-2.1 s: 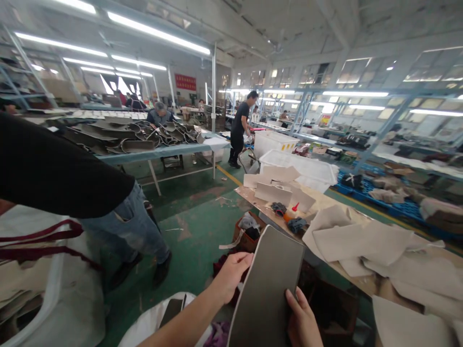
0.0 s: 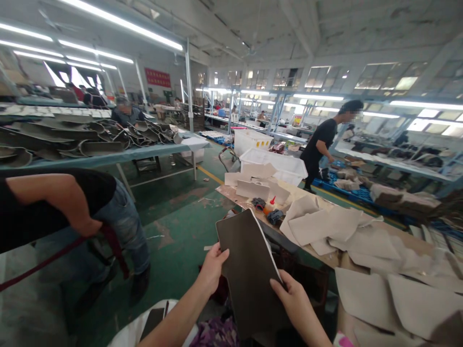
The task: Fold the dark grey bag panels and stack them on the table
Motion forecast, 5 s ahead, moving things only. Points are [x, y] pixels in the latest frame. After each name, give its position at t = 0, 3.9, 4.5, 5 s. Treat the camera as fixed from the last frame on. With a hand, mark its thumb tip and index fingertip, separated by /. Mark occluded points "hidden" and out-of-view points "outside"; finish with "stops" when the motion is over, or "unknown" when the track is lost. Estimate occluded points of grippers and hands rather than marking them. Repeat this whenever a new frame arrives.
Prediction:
dark grey bag panel: [251, 273] [168, 289] outside hidden
left hand: [230, 248]/[227, 240] [163, 285]/[163, 298] [246, 315]/[243, 306] unknown

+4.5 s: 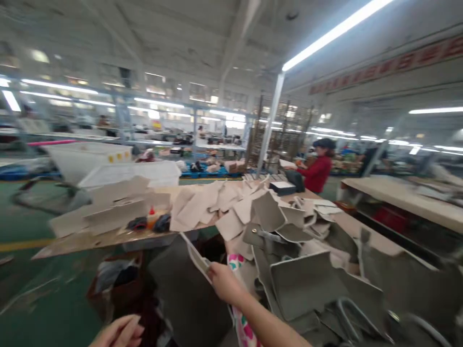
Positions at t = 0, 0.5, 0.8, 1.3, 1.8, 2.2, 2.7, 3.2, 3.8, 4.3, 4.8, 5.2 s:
dark grey bag panel: [192, 294] outside outside outside outside outside outside outside outside hidden hidden hidden
dark grey bag panel: hidden [422, 277] [422, 277] [422, 277] [422, 277] [422, 277] [422, 277] [422, 277] [422, 277] [422, 277] [452, 276] outside
right hand: [211, 277]/[207, 281] outside outside outside unknown

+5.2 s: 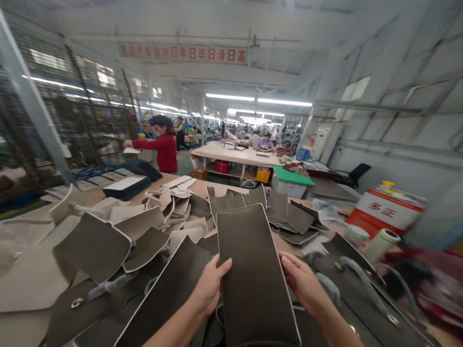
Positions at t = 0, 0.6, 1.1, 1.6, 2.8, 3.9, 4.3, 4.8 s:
dark grey bag panel: [252, 278] outside outside outside outside outside outside outside
left hand: [234, 259]/[234, 251] [232, 330]/[229, 329] [208, 341]/[204, 343] outside [201, 319]/[196, 320] [179, 326]/[193, 322] [198, 344]/[210, 341] outside
right hand: [282, 261]/[272, 258] [247, 344]/outside [214, 342]/outside [207, 346]/outside [242, 331]/[240, 311] [264, 316]/[265, 320] [246, 333]/[250, 338] [246, 345]/[244, 333]

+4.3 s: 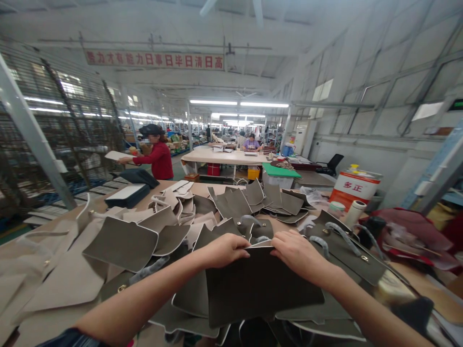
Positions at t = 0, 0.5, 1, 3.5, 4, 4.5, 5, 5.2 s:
dark grey bag panel: [260, 286] [259, 292] [244, 301] hidden hidden hidden hidden hidden
dark grey bag panel: [236, 202] [236, 202] [236, 202] [212, 188] [207, 228] [162, 240] [154, 245] [149, 254]
left hand: [249, 256]/[254, 257] [250, 259]/[255, 260] [251, 268]/[252, 274] [202, 213]/[195, 206] [189, 222]/[192, 218] [161, 219]/[154, 210] [188, 226]/[185, 222] [207, 210]/[200, 206]
right hand: [273, 250]/[276, 252] [275, 254]/[272, 250] [267, 266]/[269, 275] [225, 188]/[222, 190] [215, 205]/[222, 213] [237, 198]/[236, 201] [241, 195]/[240, 196] [239, 195]/[237, 195]

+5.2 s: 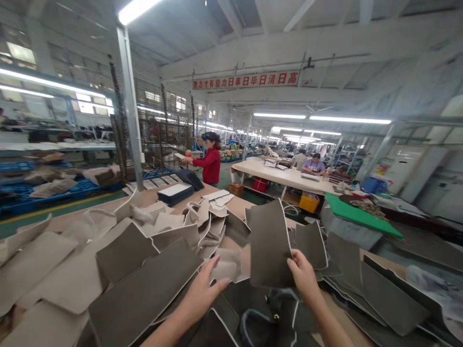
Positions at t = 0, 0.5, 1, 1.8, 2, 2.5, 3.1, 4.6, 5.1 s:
dark grey bag panel: [270, 244] outside outside outside outside outside outside hidden hidden
left hand: [223, 276]/[219, 256] outside outside outside outside outside outside unknown
right hand: [287, 260]/[283, 256] outside unknown

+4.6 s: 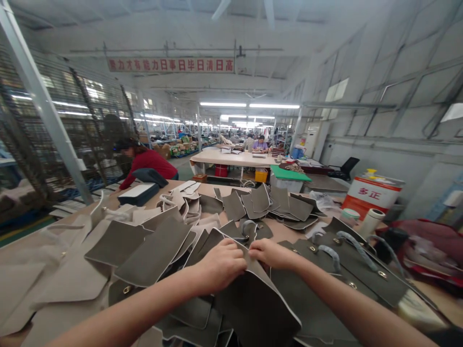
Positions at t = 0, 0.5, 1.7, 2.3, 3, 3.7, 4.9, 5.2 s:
dark grey bag panel: [250, 294] [254, 292] [248, 275] [247, 273] [242, 276] [225, 257] hidden hidden
dark grey bag panel: [234, 205] [234, 205] [234, 205] [234, 205] [234, 205] [234, 205] [228, 200] [222, 191]
left hand: [245, 271]/[242, 272] [244, 261]/[243, 265] [218, 249]/[224, 232] [224, 253]/[230, 252] [235, 251]/[239, 251] [206, 241]/[207, 244] unknown
right hand: [251, 253]/[254, 261] [259, 260]/[264, 273] [272, 242]/[273, 247] [268, 240]/[269, 244] [258, 244]/[259, 246] [247, 228]/[246, 233] [218, 198]/[217, 199] [230, 187]/[229, 187]

